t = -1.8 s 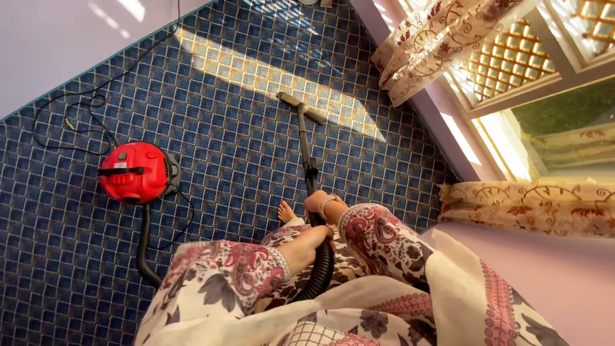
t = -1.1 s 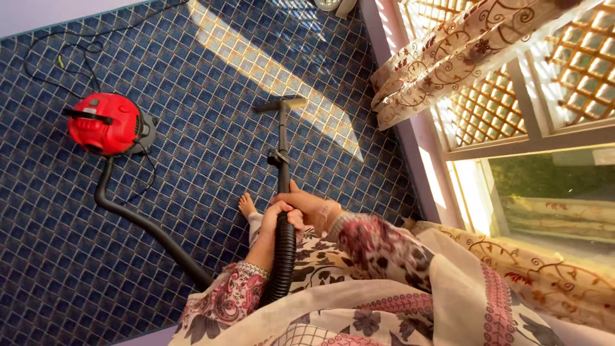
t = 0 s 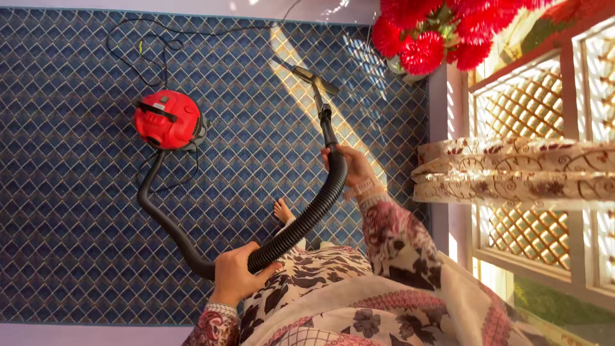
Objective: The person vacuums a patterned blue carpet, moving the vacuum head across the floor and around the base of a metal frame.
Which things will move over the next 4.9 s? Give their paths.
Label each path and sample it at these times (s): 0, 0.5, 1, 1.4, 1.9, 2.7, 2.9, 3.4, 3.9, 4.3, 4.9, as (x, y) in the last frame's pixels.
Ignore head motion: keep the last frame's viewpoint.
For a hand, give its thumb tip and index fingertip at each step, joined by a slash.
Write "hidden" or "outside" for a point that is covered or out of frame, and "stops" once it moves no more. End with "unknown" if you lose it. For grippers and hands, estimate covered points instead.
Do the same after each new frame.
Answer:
black vacuum wand with floor head and hose: (325, 115) (313, 127) (299, 67) (296, 62) (278, 70) (88, 121) (79, 131) outside outside outside outside
left hand: (283, 265)/(264, 256) (280, 245)/(266, 234) (342, 189)/(326, 190) (326, 177)/(314, 171) (300, 198)/(283, 195) (192, 233)/(183, 238) (154, 234)/(144, 239) (1, 198)/outside outside outside outside
right hand: (333, 149)/(328, 152) (350, 190)/(352, 171) (342, 112)/(336, 102) (339, 109)/(334, 103) (325, 106)/(317, 100) (156, 132)/(156, 125) (153, 137)/(150, 127) (63, 118)/(66, 114) outside outside outside

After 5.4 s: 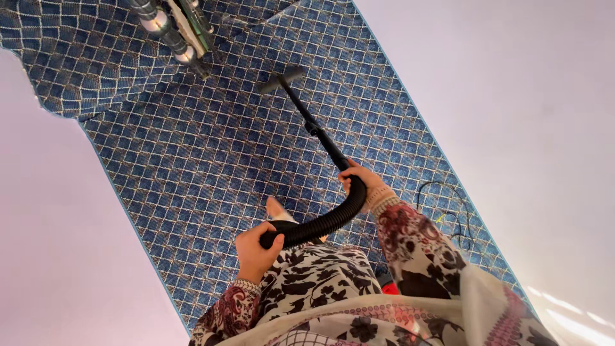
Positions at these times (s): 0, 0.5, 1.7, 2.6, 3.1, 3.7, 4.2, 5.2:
black vacuum wand with floor head and hose: (315, 129) (322, 91) outside outside outside outside outside outside
left hand: (286, 233)/(274, 233) (290, 150)/(288, 153) (345, 21)/(341, 34) outside outside outside outside outside
right hand: (342, 172)/(343, 157) (385, 155)/(378, 146) (428, 23)/(418, 30) outside outside outside outside outside

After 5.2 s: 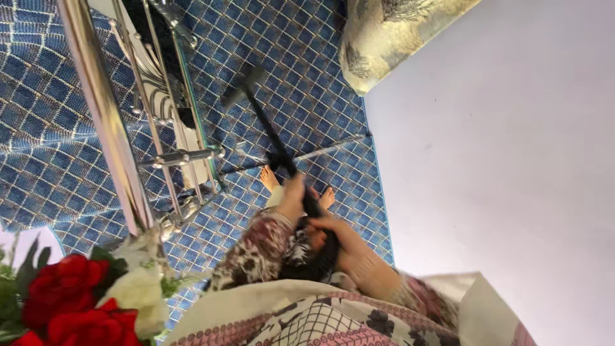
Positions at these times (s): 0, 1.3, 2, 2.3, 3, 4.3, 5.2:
black vacuum wand with floor head and hose: (284, 160) (345, 235) (323, 132) (317, 113) (364, 229) (360, 145) (353, 238)
left hand: (301, 169)/(307, 181) (355, 242)/(345, 245) (327, 145)/(324, 149) (319, 125)/(318, 135) (372, 249)/(360, 248) (364, 173)/(361, 164) (376, 260)/(349, 231)
right hand: (315, 221)/(310, 204) (387, 320)/(379, 304) (349, 181)/(345, 175) (341, 164)/(341, 145) (407, 312)/(397, 292) (382, 199)/(373, 193) (400, 303)/(384, 285)

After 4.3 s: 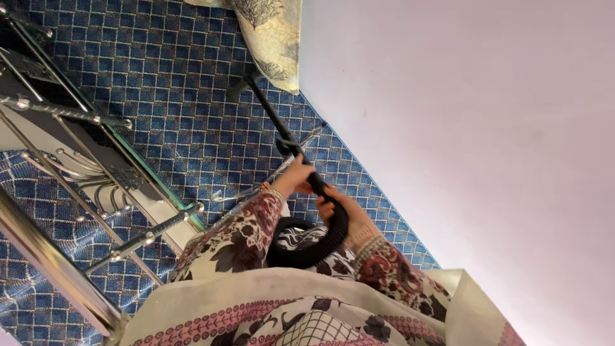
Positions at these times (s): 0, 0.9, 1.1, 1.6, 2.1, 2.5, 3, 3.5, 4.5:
black vacuum wand with floor head and hose: (291, 146) (320, 237) (301, 216) (238, 160) (225, 182) (279, 227) (278, 248) (199, 195) (300, 247)
left hand: (315, 167)/(311, 159) (355, 245)/(323, 229) (337, 227)/(307, 212) (274, 169)/(249, 161) (254, 190)/(230, 181) (314, 231)/(284, 218) (314, 249)/(281, 239) (231, 198)/(209, 196) (335, 248)/(302, 238)
right hand: (325, 189)/(318, 186) (383, 281)/(367, 268) (359, 255)/(346, 247) (283, 190)/(280, 184) (261, 219)/(258, 205) (330, 272)/(322, 258) (335, 291)/(326, 272) (238, 225)/(237, 213) (356, 297)/(345, 275)

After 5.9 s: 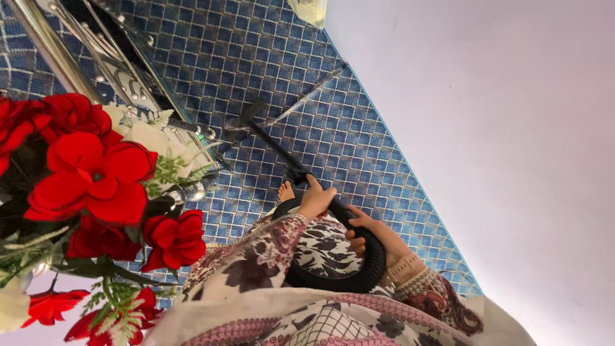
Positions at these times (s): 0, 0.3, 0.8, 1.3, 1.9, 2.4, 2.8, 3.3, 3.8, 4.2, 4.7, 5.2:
black vacuum wand with floor head and hose: (300, 172) (309, 169) (372, 203) (373, 192) (374, 190) (374, 199) (373, 212) (356, 278) (353, 287) (354, 226) (334, 254) (284, 331)
left hand: (332, 185)/(302, 169) (334, 183)/(308, 168) (389, 225)/(365, 201) (386, 217)/(364, 193) (392, 228)/(371, 196) (385, 241)/(369, 210) (384, 252)/(368, 219) (353, 299)/(345, 261) (348, 324)/(340, 276) (334, 256)/(334, 220) (315, 283)/(318, 241) outside/(274, 306)
right hand: (351, 219)/(344, 203) (356, 216)/(347, 200) (411, 268)/(400, 249) (408, 256)/(399, 240) (413, 264)/(405, 250) (409, 281)/(391, 275) (399, 293)/(383, 284) outside outside (324, 280)/(318, 280) (304, 324)/(308, 305) outside

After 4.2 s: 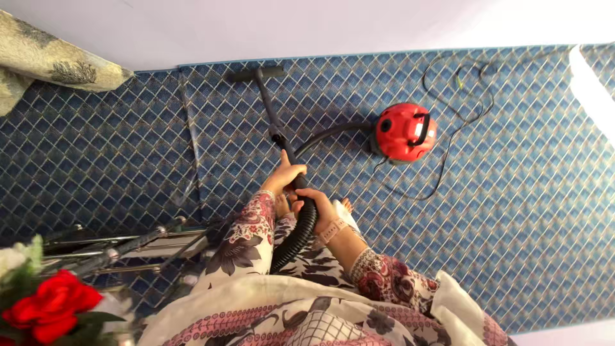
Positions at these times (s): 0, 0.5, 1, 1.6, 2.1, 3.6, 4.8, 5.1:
black vacuum wand with floor head and hose: (279, 136) (290, 168) (333, 250) (338, 238) (324, 165) (258, 184) (298, 179) (268, 151)
left hand: (304, 169)/(281, 152) (315, 199)/(289, 176) (355, 280)/(325, 247) (356, 275)/(329, 242) (336, 199)/(320, 170) (295, 201)/(270, 192) (347, 170)/(324, 161) (330, 151)/(308, 143)
right hand: (299, 190)/(297, 195) (315, 229)/(307, 216) (361, 330)/(352, 315) (358, 321)/(353, 303) (328, 228)/(332, 214) (298, 238)/(299, 211) (383, 185)/(355, 169) (355, 163)/(328, 145)

